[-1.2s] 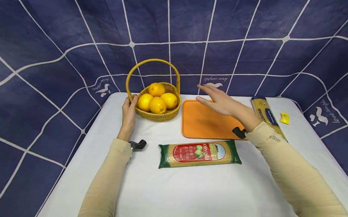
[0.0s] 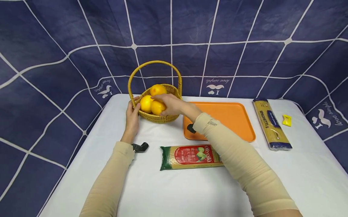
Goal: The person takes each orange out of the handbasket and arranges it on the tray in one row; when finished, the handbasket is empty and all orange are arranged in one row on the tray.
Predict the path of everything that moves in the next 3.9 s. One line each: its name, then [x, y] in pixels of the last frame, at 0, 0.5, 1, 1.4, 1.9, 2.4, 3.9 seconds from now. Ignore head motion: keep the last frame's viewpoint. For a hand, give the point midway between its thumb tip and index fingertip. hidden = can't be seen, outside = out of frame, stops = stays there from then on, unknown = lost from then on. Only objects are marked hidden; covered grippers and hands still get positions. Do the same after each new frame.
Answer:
orange: [158, 107] [159, 104] [178, 96] [191, 100] [190, 105] [192, 108] [192, 108]
right hand: [153, 106] [154, 103] [174, 96] [187, 99] [186, 105] [187, 103] [164, 96]

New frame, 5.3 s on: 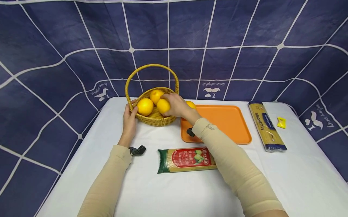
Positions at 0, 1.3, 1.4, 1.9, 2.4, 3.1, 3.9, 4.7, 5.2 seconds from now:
orange: [164, 106] [203, 100] [205, 103] [204, 108] stops
right hand: [159, 106] [200, 97] [201, 99] [202, 97] [197, 90] [181, 92] [161, 94] [158, 92] [157, 98]

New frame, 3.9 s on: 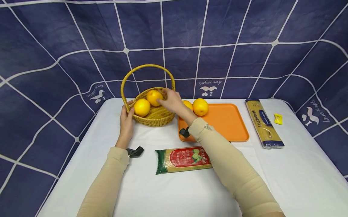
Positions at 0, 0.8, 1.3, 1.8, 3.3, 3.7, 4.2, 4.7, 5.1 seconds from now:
orange: [154, 98] [154, 97] [156, 100] [155, 98] [212, 89] [220, 102] [215, 106] stops
right hand: [157, 94] [154, 92] [154, 98] [153, 97] [213, 86] [219, 101] [214, 105] [213, 102] [210, 101]

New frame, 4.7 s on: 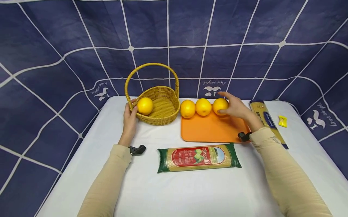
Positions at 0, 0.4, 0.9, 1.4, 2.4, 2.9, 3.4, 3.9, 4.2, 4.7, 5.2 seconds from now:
orange: [145, 106] [145, 106] [145, 106] [145, 106] [144, 105] [147, 104] [159, 100] [181, 96] [205, 93] [235, 94] [234, 107]
right hand: [217, 102] [214, 101] [194, 101] [169, 102] [140, 103] [143, 103] [154, 99] [178, 95] [203, 92] [235, 94] [231, 107]

